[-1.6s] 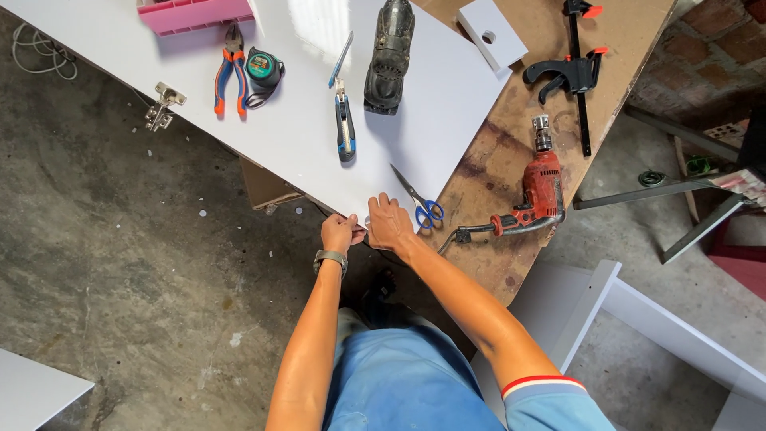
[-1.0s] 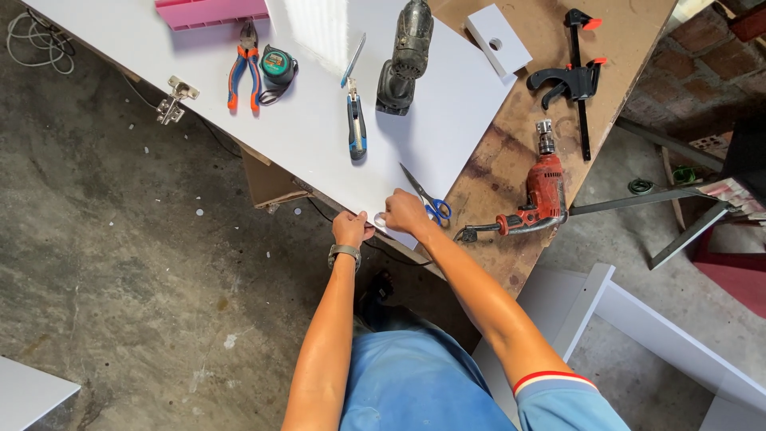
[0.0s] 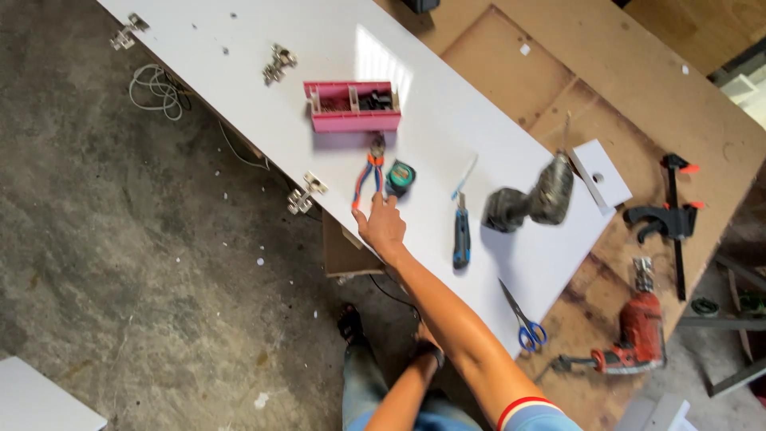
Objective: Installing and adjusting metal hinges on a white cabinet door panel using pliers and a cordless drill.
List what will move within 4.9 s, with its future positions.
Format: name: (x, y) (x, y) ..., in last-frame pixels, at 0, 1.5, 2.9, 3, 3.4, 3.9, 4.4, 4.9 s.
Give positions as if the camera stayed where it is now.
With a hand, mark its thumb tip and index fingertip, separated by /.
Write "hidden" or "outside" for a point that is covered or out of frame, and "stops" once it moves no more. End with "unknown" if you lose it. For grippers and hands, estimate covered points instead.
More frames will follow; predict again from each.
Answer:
orange and blue pliers: (372, 171) (489, 316) (465, 307) (468, 309) (474, 350) (518, 332) (527, 246) (529, 236)
left hand: (421, 274)/(419, 281) (435, 286)/(428, 295) (434, 284)/(429, 293) (434, 284)/(429, 293) (437, 285)/(431, 293) (446, 297)/(446, 294) (438, 297)/(438, 298) (439, 299)/(440, 299)
right hand: (355, 213)/(374, 201) (508, 328)/(503, 319) (487, 315)/(488, 318) (491, 315)/(491, 322) (497, 379)/(493, 366) (521, 361)/(519, 340) (505, 277)/(523, 257) (512, 270)/(524, 255)

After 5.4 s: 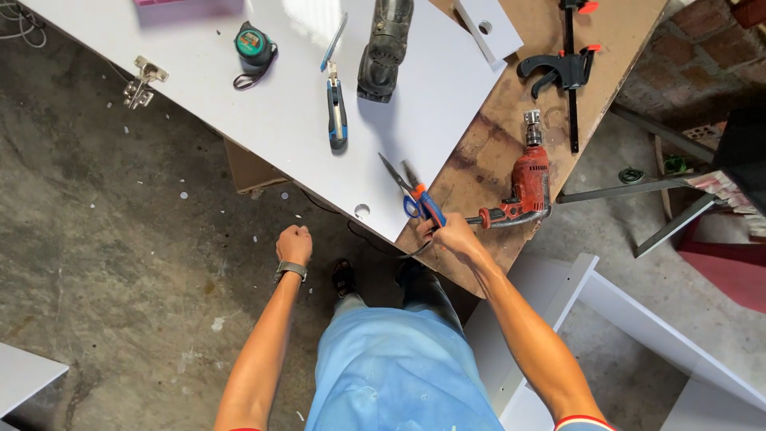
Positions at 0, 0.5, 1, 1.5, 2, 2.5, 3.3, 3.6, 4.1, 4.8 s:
orange and blue pliers: (425, 200) (375, 205) (367, 201) (374, 206) (375, 217) (371, 203) (371, 185) (359, 194) (393, 183) (366, 218)
left hand: (308, 223)/(308, 227) (340, 196)/(341, 208) (345, 199)/(340, 206) (353, 213)/(345, 184) (349, 212)/(339, 162) (347, 213)/(339, 162) (344, 209)/(339, 164) (344, 209)/(339, 163) (334, 167)/(359, 155) (345, 188)/(356, 187)
right hand: (432, 238)/(421, 229) (409, 215)/(411, 217) (386, 214)/(396, 207) (390, 221)/(393, 205) (395, 236)/(397, 224) (385, 213)/(392, 204) (364, 205)/(365, 199) (378, 190)/(374, 195) (363, 214)/(363, 203) (378, 243)/(379, 227)

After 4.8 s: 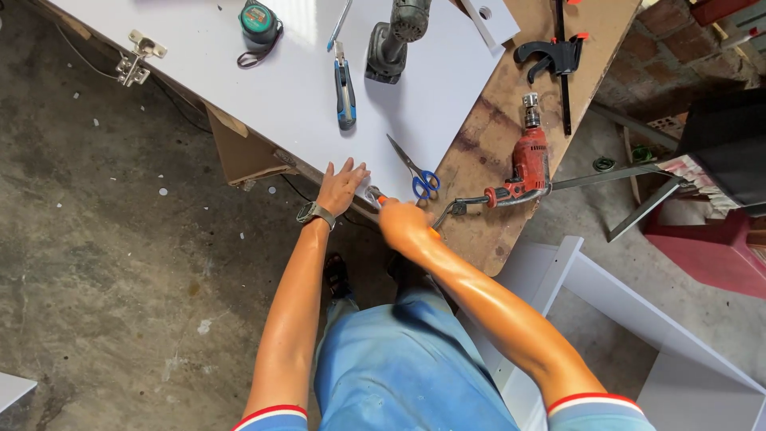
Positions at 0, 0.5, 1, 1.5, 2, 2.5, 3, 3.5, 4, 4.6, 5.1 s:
orange and blue pliers: (383, 201) (415, 213) (399, 193) (398, 193) (387, 197) (386, 202) (414, 192) (462, 204) (447, 170) (433, 136) (433, 136)
blue-handled scissors: (416, 172) (416, 172) (416, 172) (416, 172) (416, 172) (416, 172) (416, 172) (416, 172) (416, 172) (401, 160) (405, 212)
left hand: (362, 170)/(369, 172) (367, 195)/(346, 175) (388, 204)/(360, 190) (391, 207)/(359, 192) (387, 208)/(356, 194) (387, 206)/(354, 194) (384, 205)/(357, 187) (387, 192)/(385, 195) (379, 202)/(379, 201) (383, 194)/(381, 190) (383, 201)/(392, 152)
right hand: (396, 226)/(395, 210) (436, 248)/(419, 219) (423, 205)/(411, 177) (419, 199)/(401, 176) (403, 203)/(390, 179) (400, 210)/(397, 201) (437, 217)/(425, 182) (479, 237)/(476, 197) (461, 195)/(464, 156) (419, 172)/(425, 148) (422, 209)/(412, 199)

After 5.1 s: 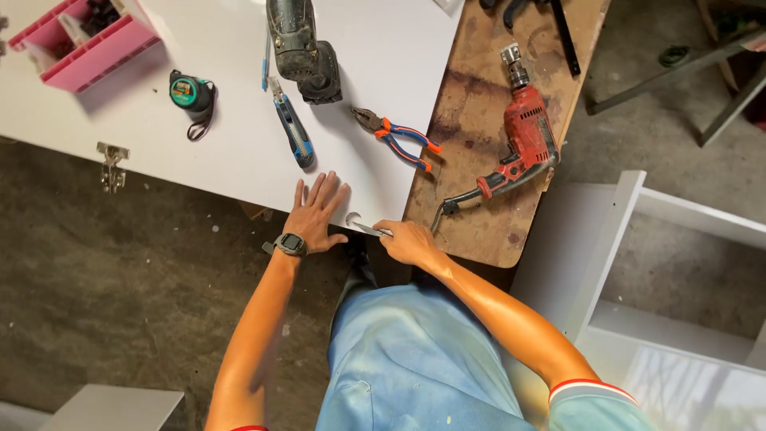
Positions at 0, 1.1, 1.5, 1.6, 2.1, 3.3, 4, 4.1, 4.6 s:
blue-handled scissors: (381, 232) (373, 239) (376, 237) (381, 230) (376, 214) (373, 220) (354, 184) (356, 184) (371, 210)
left hand: (348, 234)/(343, 180) (339, 236)/(346, 185) (341, 235)/(346, 184) (341, 236)/(347, 184) (341, 234)/(356, 205) (345, 243)/(337, 186) (343, 232)/(314, 180) stops
right hand: (384, 239)/(376, 226) (369, 248)/(365, 232) (370, 242)/(367, 227) (378, 237)/(370, 222) (377, 225)/(370, 217) (373, 229)/(372, 225) (343, 215)/(343, 208) (345, 217)/(347, 209) (356, 221)/(361, 218)

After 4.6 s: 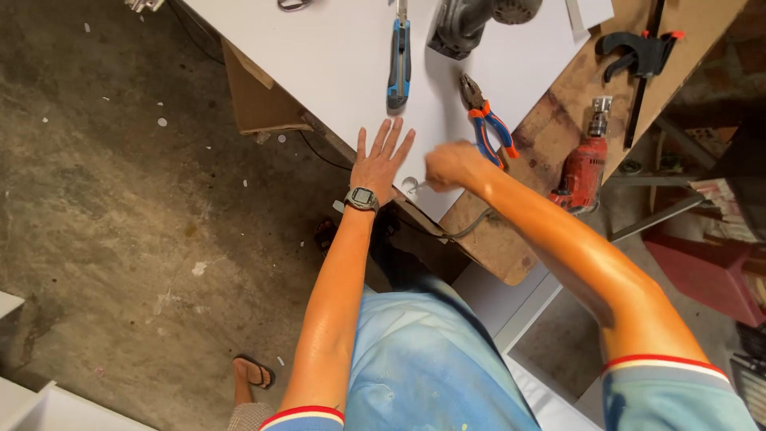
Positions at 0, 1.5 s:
blue-handled scissors: (426, 183) (431, 209)
right hand: (437, 187)/(445, 186) (430, 219)/(434, 217)

